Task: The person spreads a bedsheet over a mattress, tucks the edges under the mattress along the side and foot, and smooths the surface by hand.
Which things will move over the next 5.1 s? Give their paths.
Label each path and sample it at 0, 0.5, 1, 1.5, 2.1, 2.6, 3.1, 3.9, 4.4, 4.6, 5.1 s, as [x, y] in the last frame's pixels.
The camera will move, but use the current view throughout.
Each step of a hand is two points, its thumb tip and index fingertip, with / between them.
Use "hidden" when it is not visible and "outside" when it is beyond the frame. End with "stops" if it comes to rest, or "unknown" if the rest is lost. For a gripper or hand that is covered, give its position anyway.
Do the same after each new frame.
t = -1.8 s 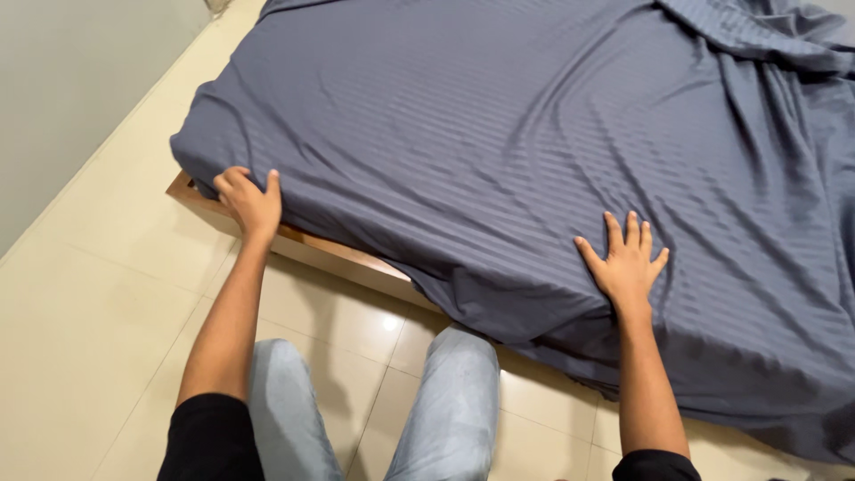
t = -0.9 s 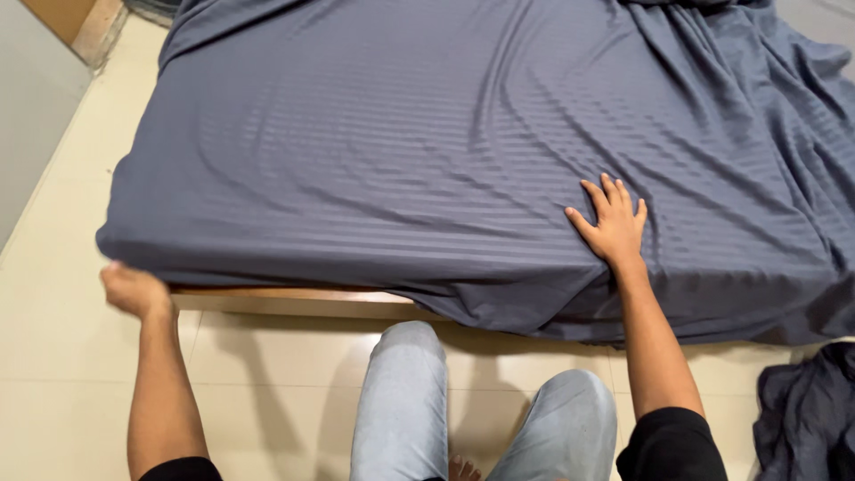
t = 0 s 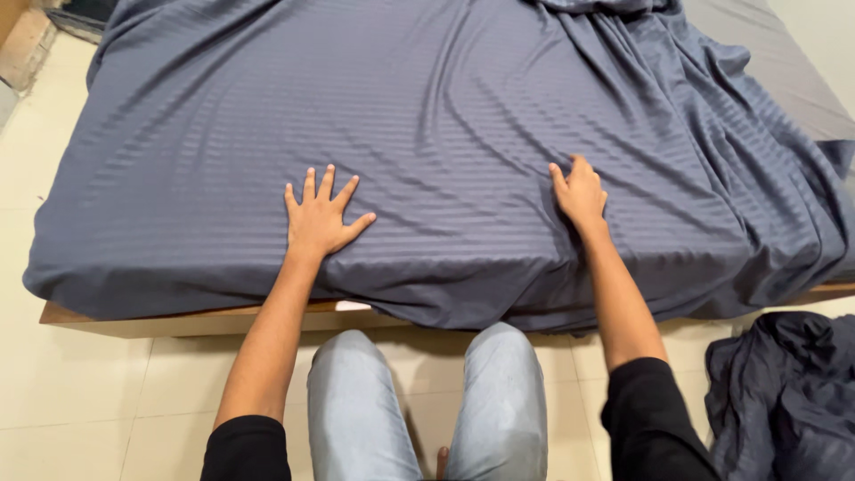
right hand: [547, 171]/[568, 164] [591, 162]/[601, 164] [594, 170]/[610, 169] [605, 212]/[620, 214] [502, 314]/[511, 314] [497, 327]/[512, 324] [496, 323]/[514, 325] [497, 318]/[506, 323] [493, 320]/[505, 324] [487, 322]/[499, 307] [490, 323]/[504, 311]

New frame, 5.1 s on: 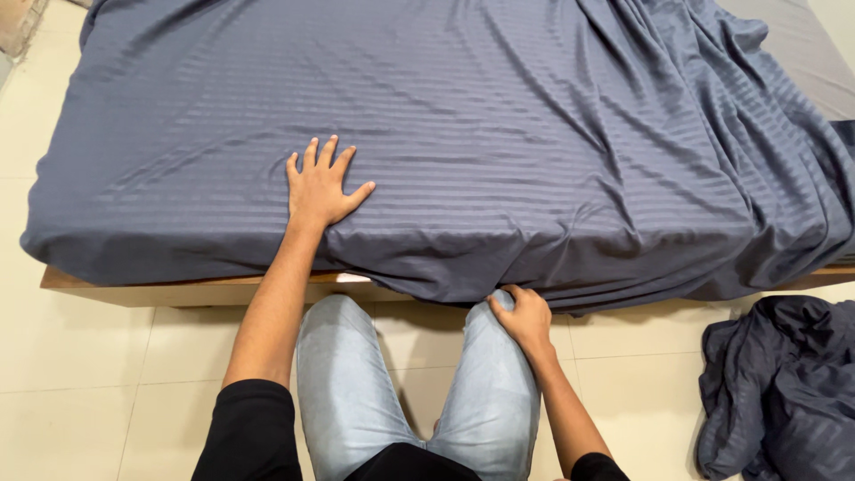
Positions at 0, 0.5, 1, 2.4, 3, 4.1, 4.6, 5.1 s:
left hand: [371, 186]/[349, 148] [372, 191]/[350, 151] [380, 225]/[380, 222] [409, 295]/[401, 273] [402, 289]/[401, 284] [398, 294]/[393, 277] stops
right hand: [491, 299]/[505, 288] [468, 296]/[479, 283] [501, 278]/[502, 278] [459, 310]/[478, 305] [477, 301]/[484, 303] [488, 312]/[508, 301] [488, 304]/[503, 302] [502, 287]/[507, 292]

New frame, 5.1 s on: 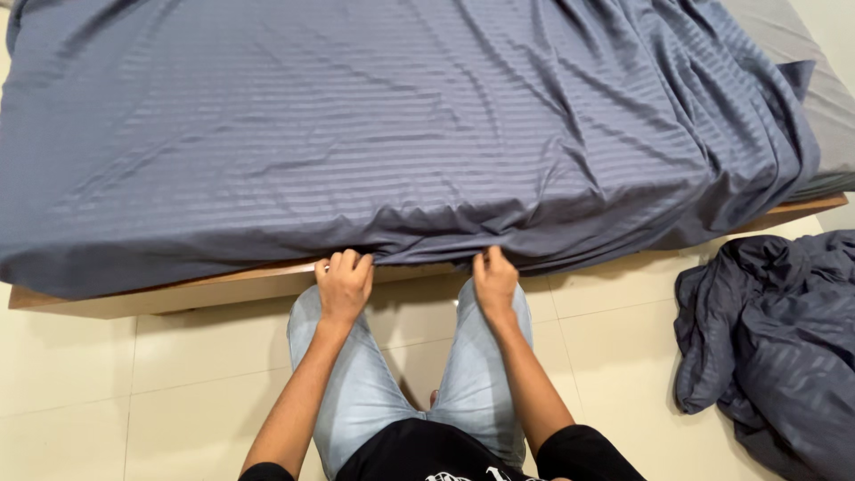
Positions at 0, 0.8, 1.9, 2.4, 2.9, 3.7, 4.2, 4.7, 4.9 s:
blue-grey striped bedsheet: [405, 100] [399, 104] [410, 107] [401, 108] [405, 107] [386, 98] [367, 91] [366, 88] [360, 85]
left hand: [371, 266]/[369, 257] [391, 266]/[398, 244] [390, 278]/[375, 251] [368, 278]/[366, 267] [334, 286]/[324, 261] [290, 293]/[273, 268] [260, 299]/[239, 264] [205, 295]/[163, 267] [195, 291]/[153, 269]
right hand: [477, 256]/[483, 260] [471, 260]/[479, 261] [433, 266]/[455, 241] [414, 288]/[424, 250] [401, 286]/[416, 253] [332, 306]/[332, 263] [294, 300]/[299, 259] [236, 316]/[236, 258] [227, 330]/[236, 262]

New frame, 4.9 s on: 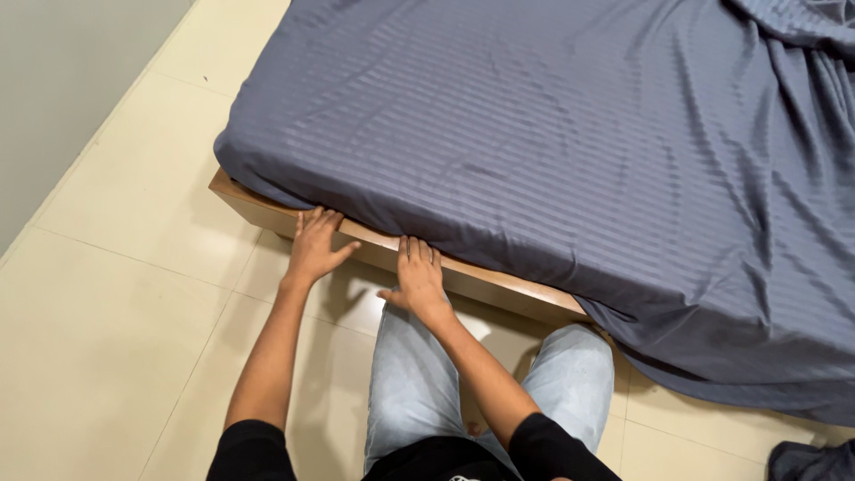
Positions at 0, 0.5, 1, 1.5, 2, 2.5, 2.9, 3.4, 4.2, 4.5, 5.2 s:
blue-grey striped bedsheet: [597, 134] [593, 135] [601, 138] [623, 152] [620, 156] [619, 149] [613, 148] [613, 150] [618, 120] [625, 120] [615, 122]
left hand: [359, 248]/[336, 214] [294, 227]/[279, 196] [320, 235]/[291, 201] [418, 183]/[397, 138] [506, 201]/[490, 157] [327, 123]/[298, 94] [322, 132]/[296, 103] [325, 134]/[297, 105] [404, 117]/[385, 83] [412, 121]/[395, 85] [410, 118]/[392, 83]
right hand: [376, 296]/[407, 239] [336, 281]/[360, 222] [391, 294]/[399, 252] [534, 216]/[558, 184] [593, 228]/[628, 202] [590, 226]/[624, 201] [448, 200]/[461, 159] [579, 190]/[613, 169] [514, 181]/[544, 138] [477, 158]/[496, 112] [526, 105]/[560, 81]

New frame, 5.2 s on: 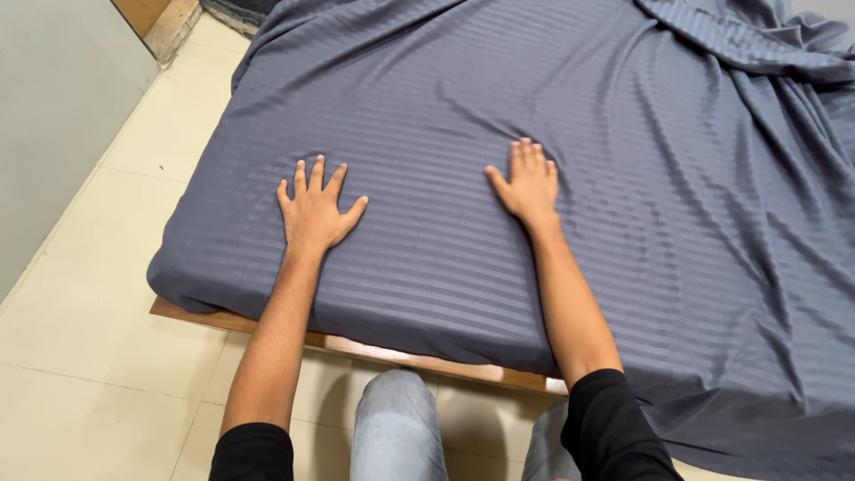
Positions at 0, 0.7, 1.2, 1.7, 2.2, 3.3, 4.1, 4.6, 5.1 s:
blue-grey striped bedsheet: [581, 180] [582, 168] [581, 168] [559, 167] [574, 168] [578, 209] [571, 205] [575, 205] [569, 200]
left hand: [363, 201]/[340, 165] [359, 202]/[339, 164] [217, 215]/[180, 197] [188, 255]/[186, 254] [186, 241]/[197, 240] [361, 227]/[338, 190] [351, 222]/[330, 186] stops
right hand: [486, 168]/[518, 138] [464, 174]/[490, 142] [462, 175]/[488, 143] [468, 166]/[492, 136] [470, 168]/[495, 137] [451, 245]/[465, 202] [598, 280]/[638, 250] [485, 302]/[501, 254] [699, 290]/[748, 276]

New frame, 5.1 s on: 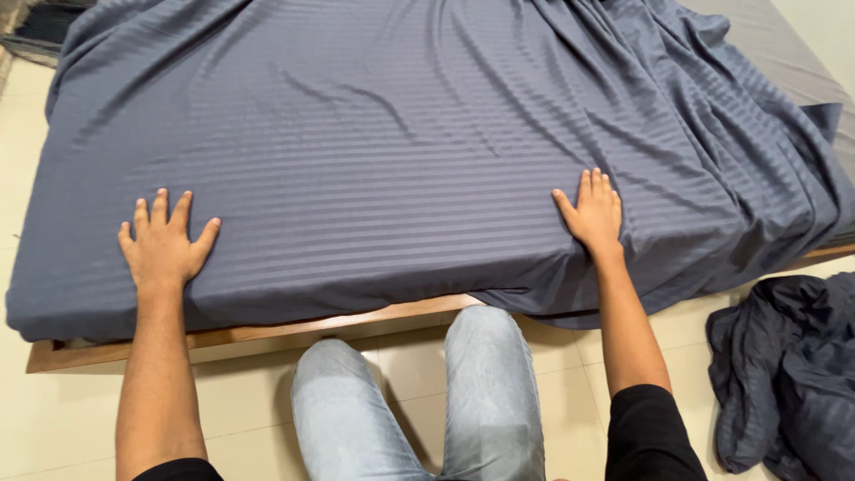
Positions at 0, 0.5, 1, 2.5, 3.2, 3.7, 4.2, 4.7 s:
blue-grey striped bedsheet: [421, 144] [418, 145] [411, 130] [398, 123] [416, 149] [425, 151] [419, 149] [453, 141]
left hand: [216, 222]/[186, 193] [209, 227]/[174, 195] [180, 232]/[146, 202] [154, 214]/[109, 186] [154, 213]/[112, 186] [184, 205]/[142, 191] [369, 306]/[380, 230] [466, 204]/[441, 167]
right hand: [554, 193]/[589, 170] [429, 211]/[450, 170] [366, 151]/[383, 117] [380, 116]/[398, 85] [465, 185]/[484, 152] [464, 184]/[484, 151] [462, 185]/[485, 150] [509, 172]/[518, 138]

